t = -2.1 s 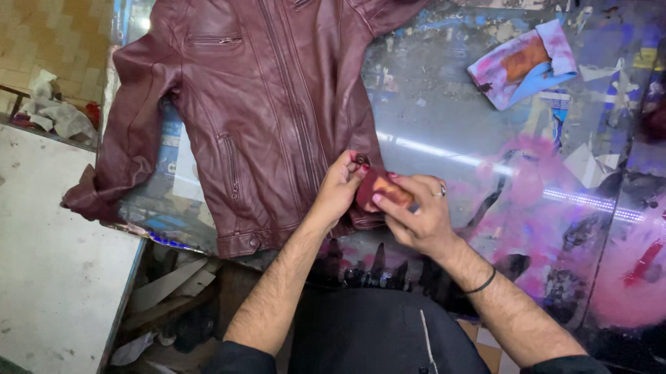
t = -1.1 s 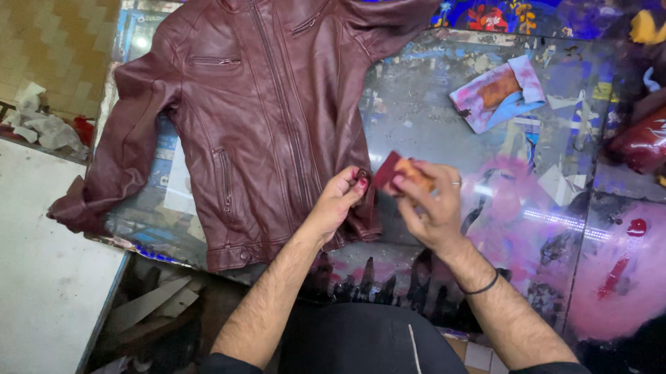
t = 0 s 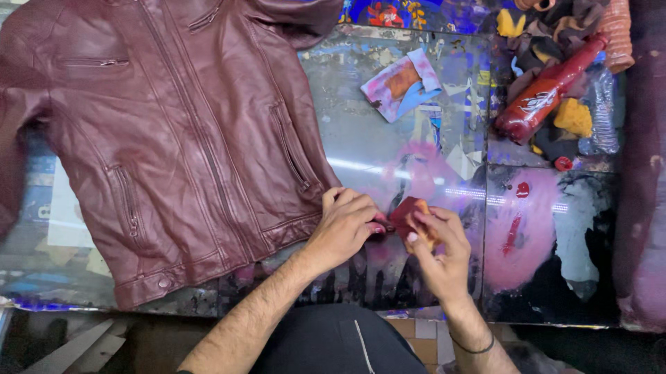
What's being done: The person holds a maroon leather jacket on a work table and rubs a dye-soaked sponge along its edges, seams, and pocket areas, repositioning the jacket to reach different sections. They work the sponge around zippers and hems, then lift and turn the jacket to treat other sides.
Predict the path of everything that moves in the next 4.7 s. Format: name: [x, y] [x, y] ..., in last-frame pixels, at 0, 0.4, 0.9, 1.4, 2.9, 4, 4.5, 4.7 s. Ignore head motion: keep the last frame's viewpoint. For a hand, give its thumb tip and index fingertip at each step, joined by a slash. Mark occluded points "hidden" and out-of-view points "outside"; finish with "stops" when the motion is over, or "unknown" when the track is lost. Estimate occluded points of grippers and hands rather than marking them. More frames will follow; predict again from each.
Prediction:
maroon leather jacket: [185, 119] [197, 117] [207, 107] stops
dye-soaked orange sponge: [412, 219] [409, 217] [398, 198] [391, 177] [376, 175] [390, 178] [413, 178] [391, 178]
left hand: [377, 229]/[380, 221] [379, 237]/[370, 212] [372, 240]/[372, 230] [388, 236]/[391, 222] [340, 208]/[340, 201] [352, 217]/[342, 209] stops
right hand: [419, 236]/[427, 215] [427, 225]/[418, 198] [405, 203]/[402, 182] [395, 188]/[387, 168] [372, 191]/[375, 172] [394, 198]/[378, 187] [412, 198]/[403, 184] [394, 192]/[387, 178]

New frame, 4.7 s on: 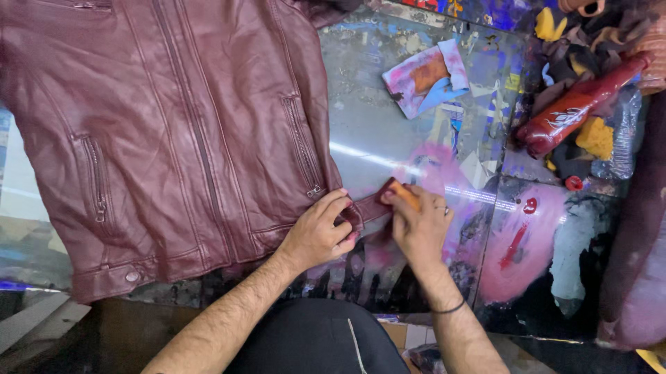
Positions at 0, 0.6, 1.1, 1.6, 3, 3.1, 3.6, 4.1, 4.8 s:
maroon leather jacket: [185, 91] [177, 106] [166, 132] [89, 150] outside outside outside outside outside
dye-soaked orange sponge: [400, 194] [430, 213] [418, 279] [377, 304] [205, 292] [229, 289] [209, 287] [218, 284] [209, 295]
left hand: [352, 238]/[346, 224] [347, 259]/[354, 232] [272, 290]/[268, 264] [214, 306]/[212, 281] [121, 239]/[132, 232] [121, 242]/[129, 235] [108, 268]/[122, 252] [113, 270]/[125, 257] [112, 290]/[119, 275]
right hand: [401, 209]/[396, 194] [428, 231]/[435, 215] [423, 291]/[451, 270] [382, 314]/[414, 295] [197, 297]/[219, 293] [221, 287]/[235, 283] [198, 291]/[212, 288] [208, 290]/[219, 284] [194, 299]/[198, 300]

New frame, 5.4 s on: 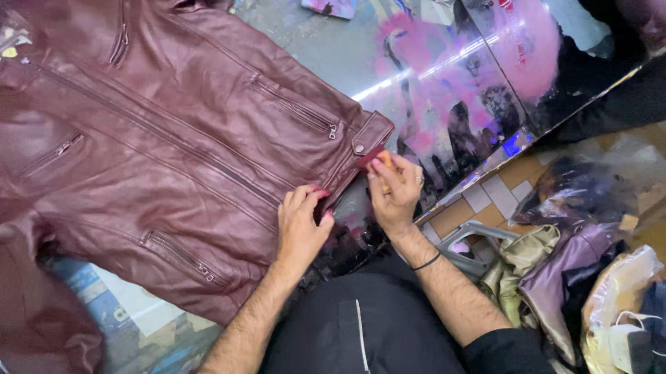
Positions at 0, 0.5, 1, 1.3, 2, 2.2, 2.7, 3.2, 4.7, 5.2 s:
maroon leather jacket: [154, 130] [150, 138] [145, 149] [143, 152] [142, 152] [141, 152] [142, 149] [148, 143] [196, 94] [246, 87]
dye-soaked orange sponge: [376, 160] [339, 215] [356, 211] [349, 232] [328, 224] [314, 236] [343, 207] [395, 159] [455, 104] [516, 54]
left hand: [328, 214]/[324, 193] [320, 236]/[297, 197] [324, 253]/[309, 213] [306, 256]/[289, 221] [301, 252]/[265, 215] [302, 253]/[265, 215] [294, 243]/[256, 207] [290, 234]/[258, 200] [316, 192]/[283, 169] [350, 186]/[331, 163]
right hand: [371, 176]/[375, 165] [342, 227]/[337, 220] [355, 225]/[359, 213] [351, 248]/[354, 237] [330, 238]/[320, 231] [321, 248]/[309, 243] [348, 220]/[343, 213] [387, 171]/[398, 160] [451, 121]/[462, 103] [514, 74]/[526, 57]

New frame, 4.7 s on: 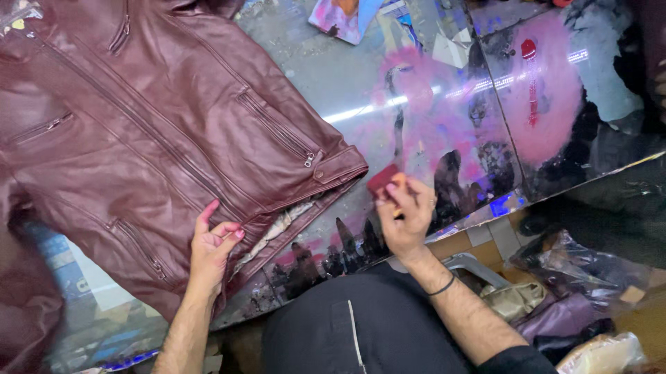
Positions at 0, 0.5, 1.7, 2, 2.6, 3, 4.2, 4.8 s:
maroon leather jacket: [133, 123] [181, 125] [204, 111] [187, 125] [137, 136] [123, 149] [112, 156] [112, 162]
dye-soaked orange sponge: [387, 183] [463, 145] [560, 108] [505, 137] [312, 229] [285, 227] [261, 248] [258, 260]
left hand: [242, 233]/[219, 201] [273, 235]/[257, 211] [309, 259]/[294, 225] [277, 268]/[272, 248] [220, 252]/[220, 243] [206, 261]/[206, 251] [201, 286]/[199, 274] [204, 296]/[199, 286]
right hand: [383, 197]/[391, 185] [459, 164]/[470, 152] [569, 105]/[572, 90] [513, 136]/[524, 120] [308, 240]/[313, 229] [278, 234]/[274, 227] [262, 259]/[262, 249] [255, 271]/[249, 265]

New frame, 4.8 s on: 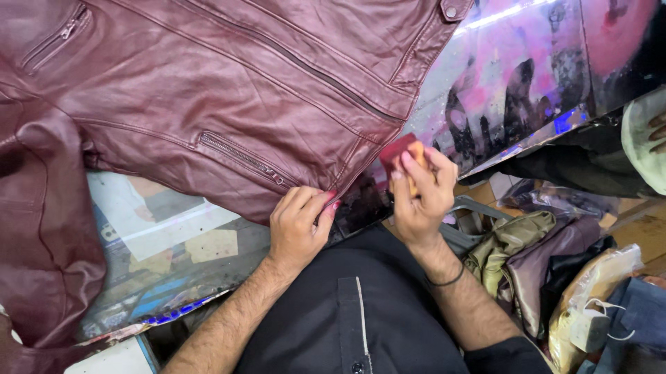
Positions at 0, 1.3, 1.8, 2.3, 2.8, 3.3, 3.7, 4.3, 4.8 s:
maroon leather jacket: [224, 36] [229, 82] [209, 97] [203, 96] [194, 97] [188, 95] [193, 85] [201, 81] [195, 93]
dye-soaked orange sponge: [402, 157] [334, 233] [326, 230] [319, 238] [305, 252] [321, 252] [311, 267] [313, 265] [320, 276]
left hand: [332, 205]/[329, 193] [309, 250]/[297, 230] [299, 258]/[286, 237] [284, 250]/[280, 237] [277, 248]/[274, 235] [264, 227]/[262, 218] [262, 223]/[260, 213] [264, 227]/[262, 219] [272, 267]/[269, 243]
right hand: [391, 173]/[397, 161] [342, 239]/[338, 235] [332, 241]/[326, 235] [320, 249]/[311, 246] [308, 269]/[298, 268] [326, 270]/[323, 260] [309, 279]/[303, 268] [311, 280]/[317, 263] [321, 284]/[325, 267]

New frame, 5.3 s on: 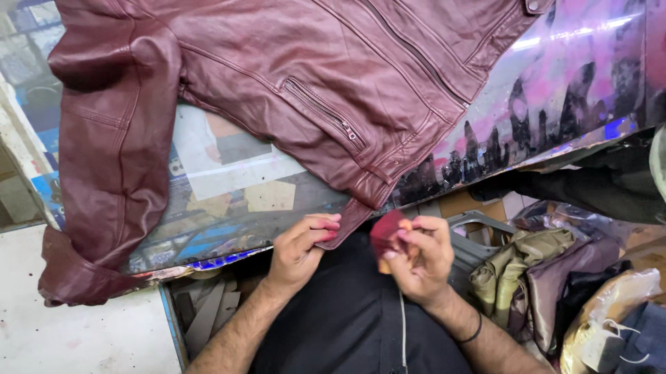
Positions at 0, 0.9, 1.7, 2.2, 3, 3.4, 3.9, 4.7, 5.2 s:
maroon leather jacket: [328, 29] [319, 2] outside outside outside outside outside outside outside
dye-soaked orange sponge: [389, 235] [418, 265] [493, 222] [453, 214] [495, 215] [479, 212] [478, 195] [514, 211] [470, 136]
left hand: [329, 239]/[330, 233] [389, 241]/[398, 232] [416, 230]/[427, 220] [406, 227]/[418, 222] [410, 187]/[412, 168] [407, 168]/[423, 159] [371, 152]/[399, 153] [410, 197]/[425, 198] [362, 227]/[354, 215]
right hand: [386, 247]/[400, 229] [417, 268]/[437, 257] [469, 238]/[482, 235] [448, 239]/[463, 227] [483, 225]/[506, 218] [465, 226]/[488, 219] [463, 207]/[489, 201] [493, 226]/[524, 225] [474, 149]/[486, 127]

